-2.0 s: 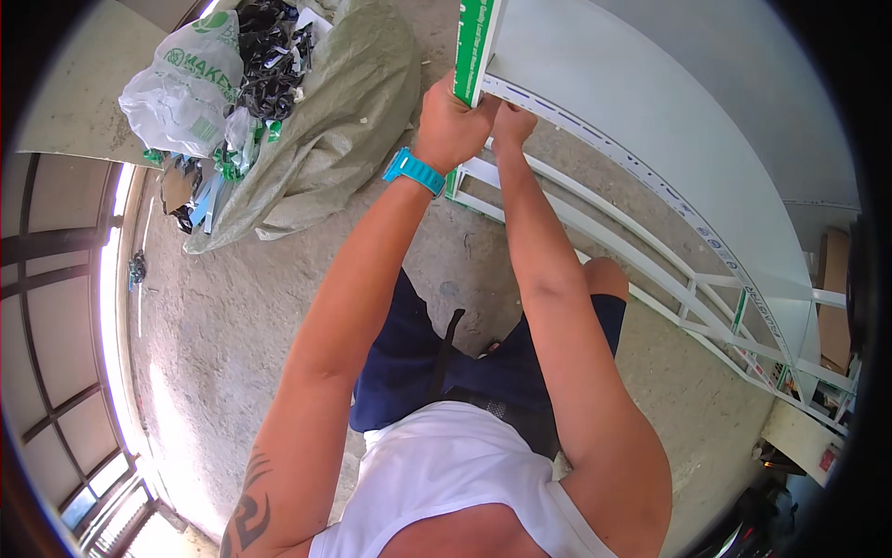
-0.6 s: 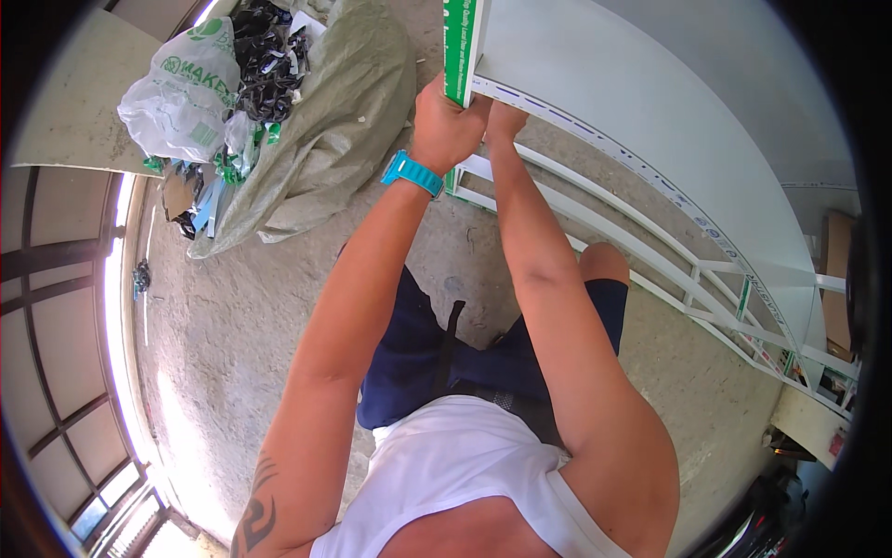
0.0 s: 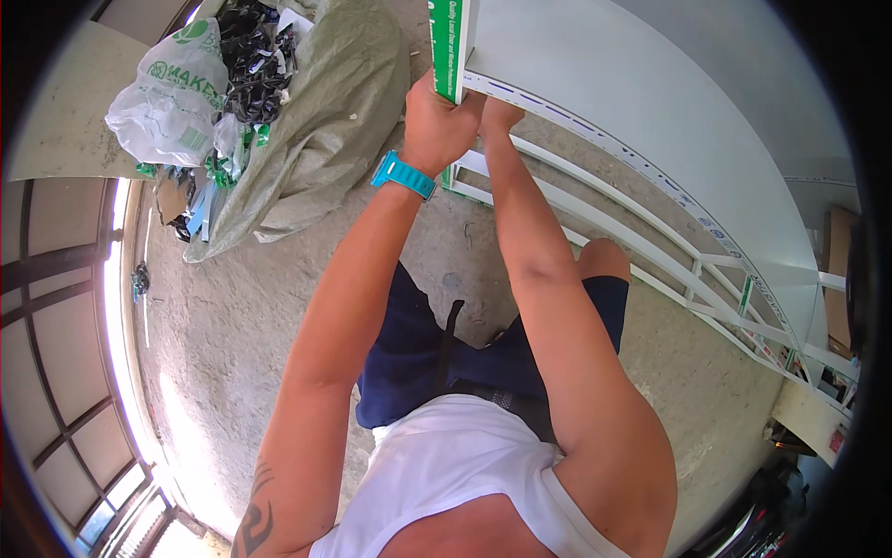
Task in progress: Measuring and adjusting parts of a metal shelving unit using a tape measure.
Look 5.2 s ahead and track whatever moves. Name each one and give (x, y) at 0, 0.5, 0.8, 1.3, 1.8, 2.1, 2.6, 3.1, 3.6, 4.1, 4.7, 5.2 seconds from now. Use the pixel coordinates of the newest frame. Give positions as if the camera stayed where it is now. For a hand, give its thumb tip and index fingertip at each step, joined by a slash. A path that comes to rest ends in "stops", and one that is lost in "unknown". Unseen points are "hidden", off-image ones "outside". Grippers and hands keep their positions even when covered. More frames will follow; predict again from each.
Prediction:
black protective film strip: hidden hidden hidden (634, 215) outside (626, 504) (673, 310) (690, 492) outside hidden hidden (788, 507)
left hand: (473, 96)/(476, 90) (469, 94)/(470, 86) (467, 93)/(469, 86) (464, 92)/(461, 77) (459, 80)/(456, 67) (452, 91)/(450, 87) (442, 103)/(427, 85) (587, 500)/(633, 422) unknown
right hand: (485, 78)/(502, 77) (484, 72)/(496, 74) (479, 74)/(495, 79) (644, 275)/(654, 280) outside (619, 507)/(617, 511) (683, 335)/(675, 337) (702, 497)/(693, 508) outside unknown

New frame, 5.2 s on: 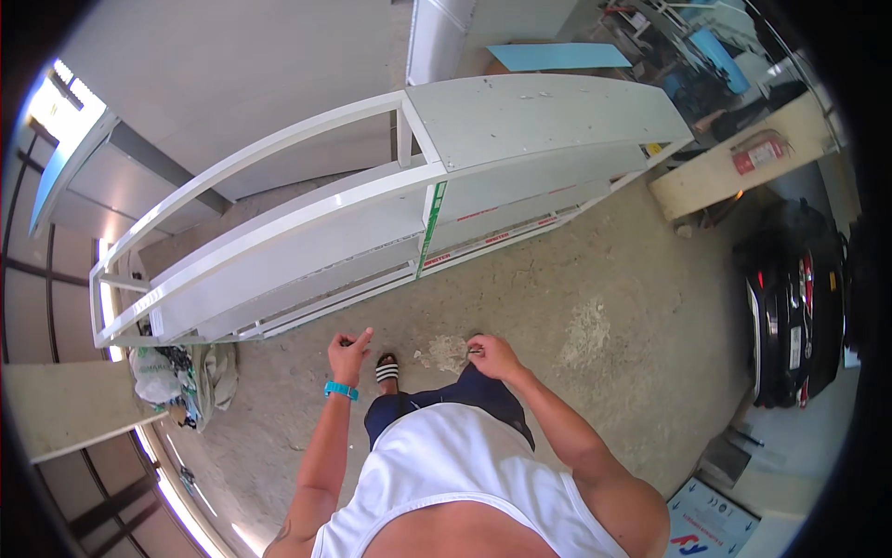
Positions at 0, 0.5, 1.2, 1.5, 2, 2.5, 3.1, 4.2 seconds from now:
left hand: (360, 331)/(359, 337) (427, 290)/(414, 290) (429, 265)/(418, 267) (421, 252)/(415, 257) stops
right hand: (474, 357)/(470, 348) (495, 296)/(495, 293) (425, 267)/(423, 264) (423, 269)/(421, 267) (422, 267)/(422, 266) (423, 266)/(422, 267) (422, 266)/(422, 265) (456, 249)/(454, 247)

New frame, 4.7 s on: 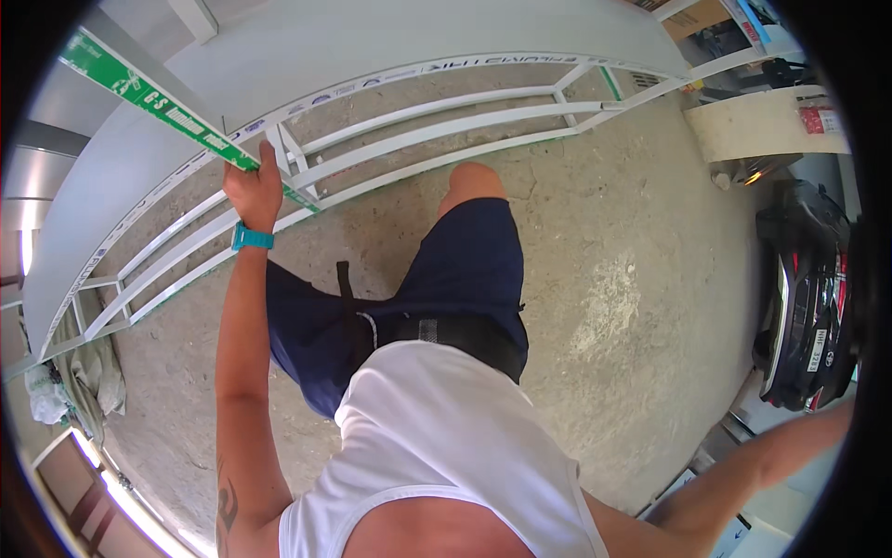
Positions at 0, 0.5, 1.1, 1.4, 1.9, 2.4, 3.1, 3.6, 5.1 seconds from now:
bunch of black protective film strips: hidden (649, 249) (554, 186) (554, 179) (589, 159) (470, 150) (419, 177) (390, 194) (564, 144)
left hand: (269, 151)/(261, 163) (285, 146)/(278, 163) (265, 157)/(268, 173) (262, 160)/(266, 172) (256, 163)/(262, 189) (273, 151)/(270, 164) (278, 150)/(277, 159) stops

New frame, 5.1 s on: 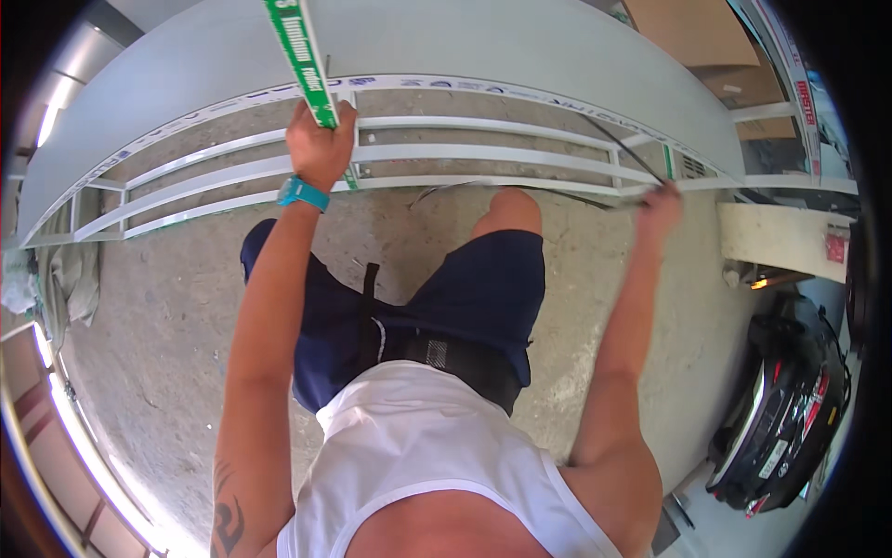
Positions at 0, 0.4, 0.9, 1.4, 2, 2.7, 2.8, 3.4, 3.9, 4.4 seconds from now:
bunch of black protective film strips: (606, 199) (742, 382) (664, 374) (499, 154) (447, 153) stops
left hand: (350, 106)/(342, 114) (329, 111)/(321, 125) (358, 98)/(346, 109) (340, 106)/(332, 119) (340, 108)/(333, 111) (342, 107)/(338, 116) (342, 107)/(335, 115) (341, 109)/(336, 118) (341, 107)/(335, 111) (345, 107)/(338, 110)
right hand: (650, 190)/(656, 178) (801, 430)/(804, 423) (738, 324)/(740, 328) (385, 81)/(390, 69) (350, 84)/(360, 75) stops

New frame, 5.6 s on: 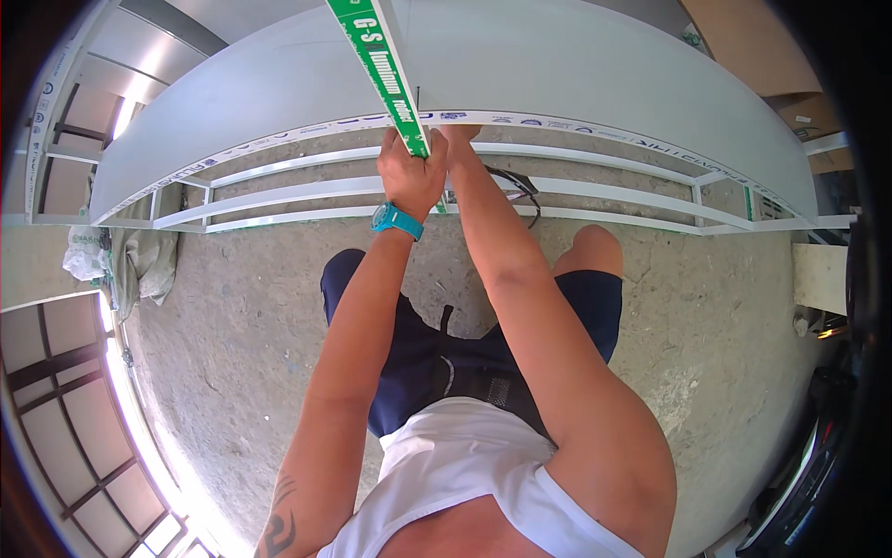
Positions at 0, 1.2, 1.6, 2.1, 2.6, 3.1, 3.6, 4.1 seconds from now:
bunch of black protective film strips: (520, 188) (511, 186) (500, 197) (743, 387) (673, 546) (654, 282) (474, 200) (514, 250)
left hand: (434, 137)/(427, 132) (432, 138)/(428, 142) (447, 132)/(444, 140) (434, 137)/(426, 146) (444, 146)/(420, 152) (593, 311)/(612, 229) (476, 198)/(480, 139) (518, 294)/(508, 275)
right hand: (456, 93)/(466, 103) (464, 100)/(475, 100) (465, 105)/(480, 85) (772, 391)/(767, 391) (737, 538)/(731, 537) (666, 307)/(659, 294) (496, 301)/(495, 247) (532, 239)/(526, 225)

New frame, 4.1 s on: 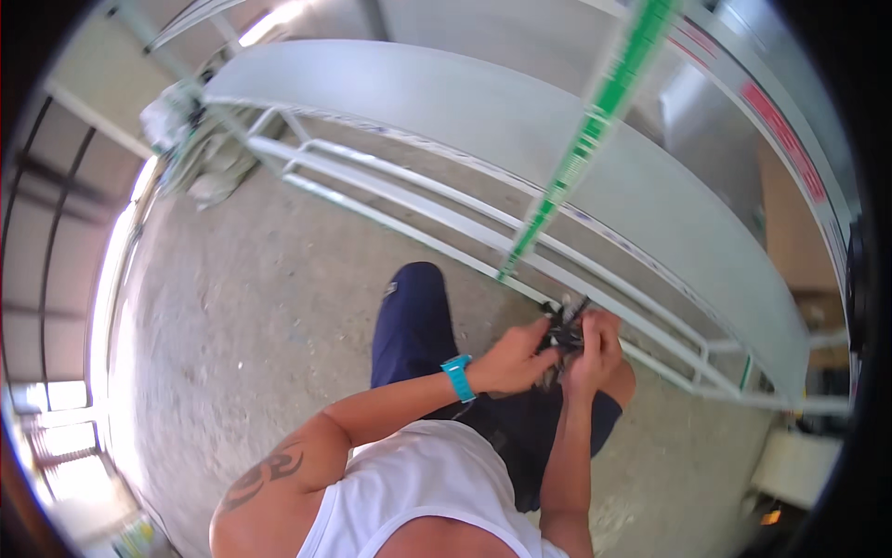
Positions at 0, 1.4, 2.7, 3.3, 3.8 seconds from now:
right hand: (583, 326)/(583, 314) (553, 319)/(563, 306) (646, 385)/(648, 384) (714, 368)/(712, 370) (737, 363)/(735, 366)

